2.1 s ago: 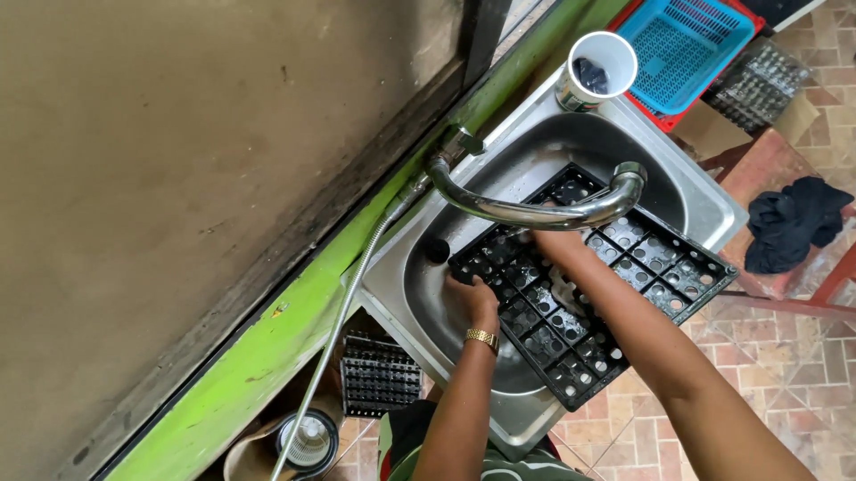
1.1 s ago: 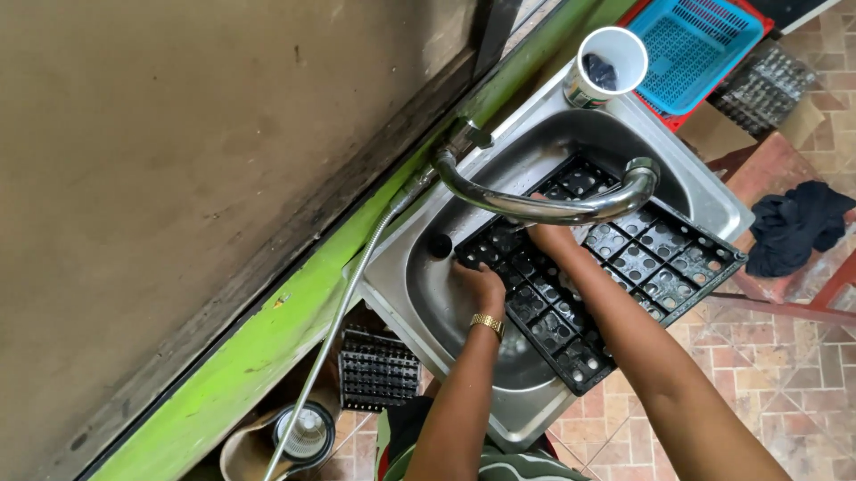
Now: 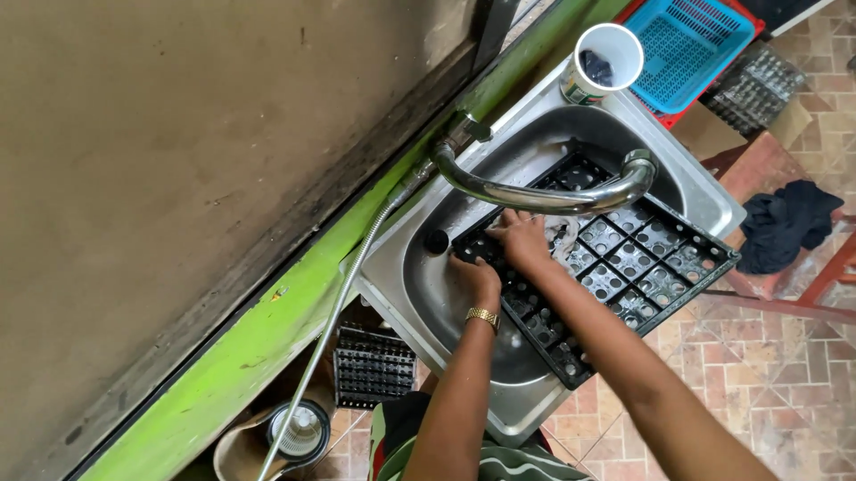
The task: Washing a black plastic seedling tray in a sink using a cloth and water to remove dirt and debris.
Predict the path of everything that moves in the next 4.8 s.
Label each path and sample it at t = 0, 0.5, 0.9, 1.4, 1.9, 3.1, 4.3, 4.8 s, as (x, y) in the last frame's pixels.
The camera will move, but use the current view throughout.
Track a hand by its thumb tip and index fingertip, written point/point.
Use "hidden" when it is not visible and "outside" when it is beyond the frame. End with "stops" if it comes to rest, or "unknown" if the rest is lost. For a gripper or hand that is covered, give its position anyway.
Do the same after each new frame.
left hand: (473, 256)/(452, 255) (474, 256)/(452, 253) (476, 260)/(453, 256) (474, 255)/(457, 255) (470, 242)/(464, 243) stops
right hand: (498, 235)/(489, 236) (500, 241)/(489, 234) (515, 236)/(513, 241) (506, 238)/(506, 238) (506, 210)/(516, 204) (484, 248)/(479, 244) (480, 247)/(471, 243) (489, 235)/(488, 229)

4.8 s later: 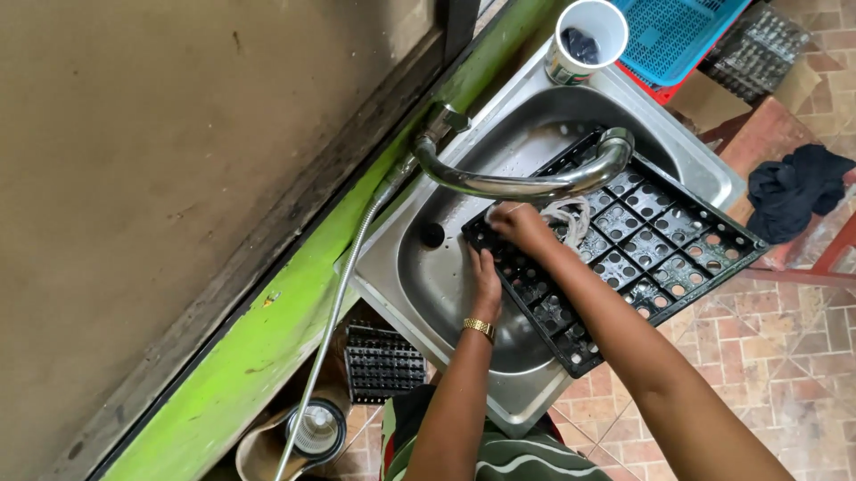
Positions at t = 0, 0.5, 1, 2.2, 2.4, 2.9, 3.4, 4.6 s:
black plastic seedling tray: (603, 249) (602, 250) (607, 255) (609, 258) (604, 253) (596, 253) (570, 234) (566, 238)
left hand: (479, 246)/(468, 237) (483, 245)/(468, 236) (484, 244)/(472, 234) (480, 246)/(466, 233) (479, 241)/(466, 229) (475, 242)/(468, 243) (485, 251)/(462, 242) (462, 232)/(470, 243)
right hand: (489, 226)/(487, 220) (481, 244)/(473, 239) (482, 234)/(482, 233) (495, 236)/(497, 241) (492, 252)/(493, 245) (534, 203)/(527, 195) (621, 189)/(622, 174) (495, 234)/(501, 234)

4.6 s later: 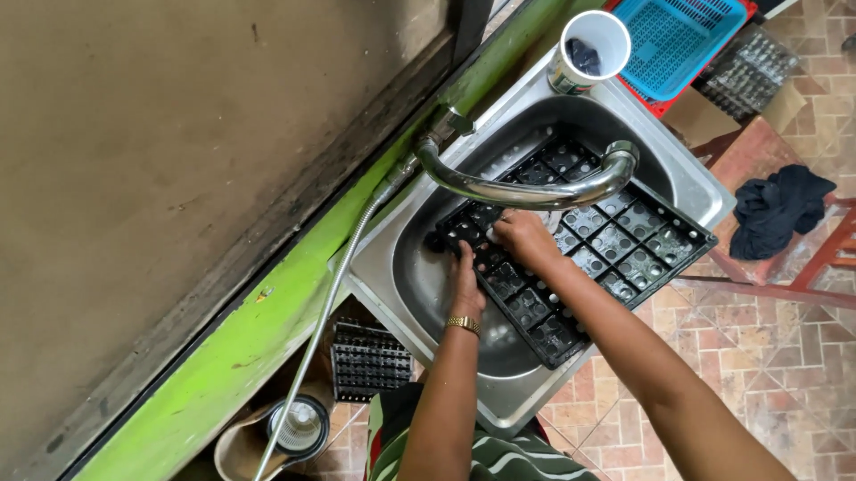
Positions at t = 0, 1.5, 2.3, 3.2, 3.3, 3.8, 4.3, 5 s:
black plastic seedling tray: (566, 244) (583, 244) (585, 246) (585, 246) (585, 248) (598, 271) (580, 261) (580, 264)
light gray cleaning cloth: (551, 222) (554, 224) (556, 226) (555, 225) (554, 227) (548, 249) (565, 228) (563, 233)
left hand: (462, 235)/(470, 245) (468, 242)/(481, 243) (471, 242)/(470, 243) (472, 245)/(474, 244) (469, 245)/(470, 242) (480, 246)/(485, 243) (462, 229)/(470, 232) (471, 236)/(470, 233)
right hand: (494, 238)/(500, 238) (495, 242)/(496, 244) (484, 248)/(494, 243) (476, 244)/(483, 243) (476, 244)/(481, 243) (533, 224)/(537, 221) (503, 223)/(505, 219) (487, 234)/(481, 232)

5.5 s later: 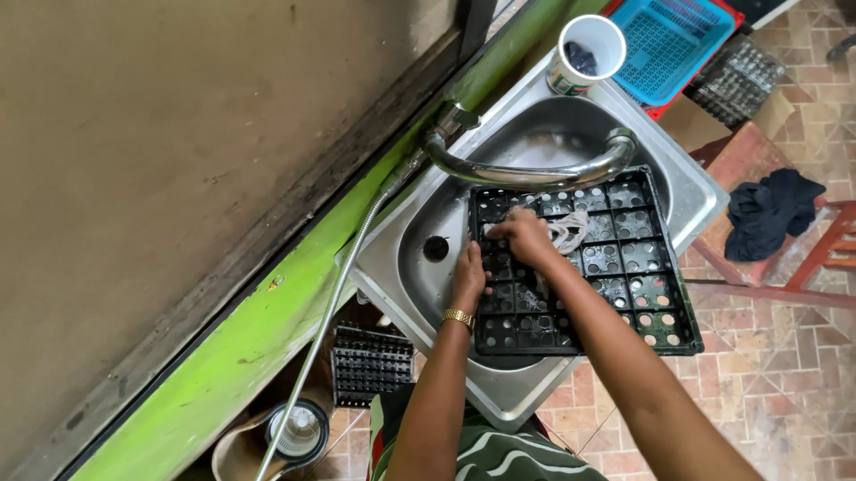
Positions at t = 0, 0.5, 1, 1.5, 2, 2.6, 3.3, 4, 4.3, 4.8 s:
right hand: (503, 228)/(487, 237) (491, 242)/(481, 237) (499, 204)/(499, 214) (484, 201)/(487, 201) (486, 211)/(484, 215) (487, 209)/(485, 211) (492, 216)/(485, 224) (503, 213)/(505, 219) (492, 217)/(491, 221) (577, 221)/(558, 211)

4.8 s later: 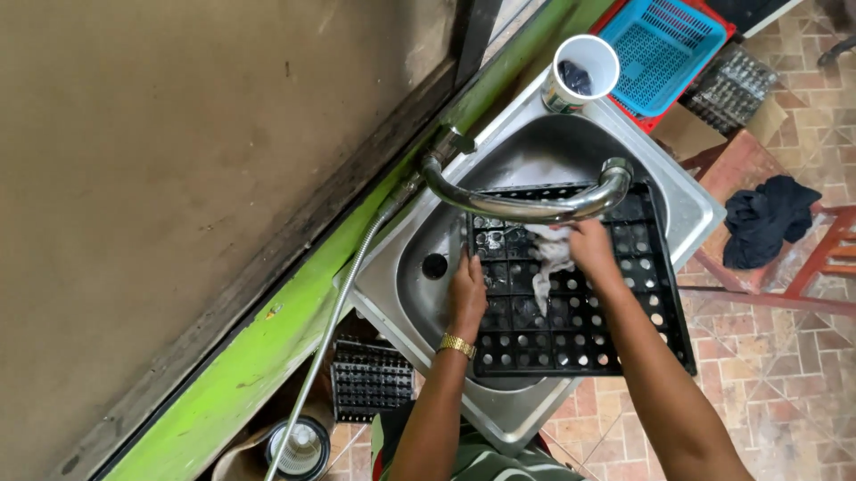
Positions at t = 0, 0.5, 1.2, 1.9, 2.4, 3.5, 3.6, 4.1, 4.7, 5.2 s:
black plastic seedling tray: (575, 281) (592, 260) (585, 251) (570, 289) (575, 294) (579, 294) stops
light gray cleaning cloth: (548, 254) (585, 250) (581, 243) (540, 262) (578, 262) (572, 259) (572, 258) (579, 262) (574, 255) (576, 255)
left hand: (473, 260)/(466, 250) (476, 259)/(463, 229) (468, 260)/(454, 234) (468, 258)/(470, 260) (480, 251)/(483, 259) stops
right hand: (573, 236)/(554, 226) (617, 264)/(593, 249) (605, 260)/(586, 253) (545, 254)/(536, 233) (517, 224)/(520, 216) (508, 234)/(504, 237) (500, 242)/(494, 248) (516, 262)/(515, 257) (487, 262)/(495, 253) (504, 254)/(515, 251)

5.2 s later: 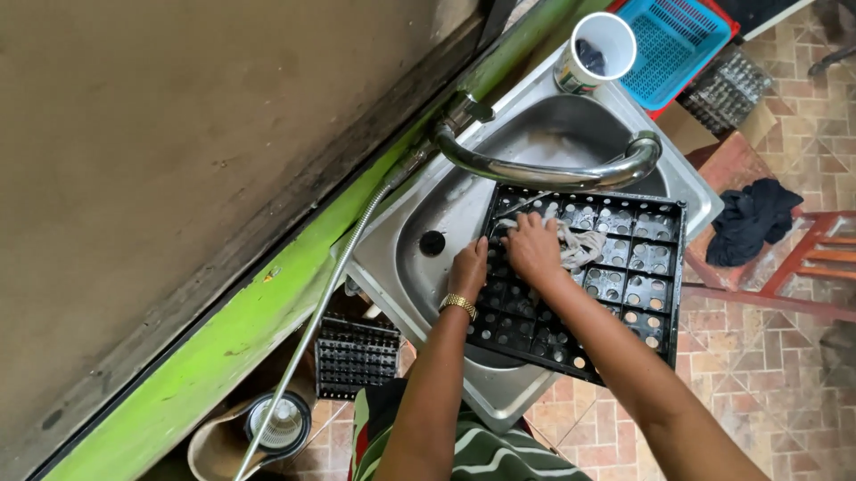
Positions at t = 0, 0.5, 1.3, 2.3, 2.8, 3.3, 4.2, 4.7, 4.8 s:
black plastic seedling tray: (580, 282) (580, 278) (573, 286) (563, 273) stops
light gray cleaning cloth: (575, 244) (574, 242) (561, 247) (557, 246) (554, 236) (552, 243) (558, 234) (561, 226) (555, 231)
left hand: (486, 237)/(483, 243) (474, 232)/(484, 250) (470, 247)/(473, 242) (478, 247)/(468, 239) (475, 249)/(464, 237) stops
right hand: (503, 239)/(514, 237) (495, 218)/(502, 223) (471, 269)/(469, 237) (517, 191)/(515, 183) (486, 206)/(488, 197) (521, 198)/(523, 193) (521, 187)/(525, 188) (503, 185)/(505, 183) (497, 197)/(499, 195)

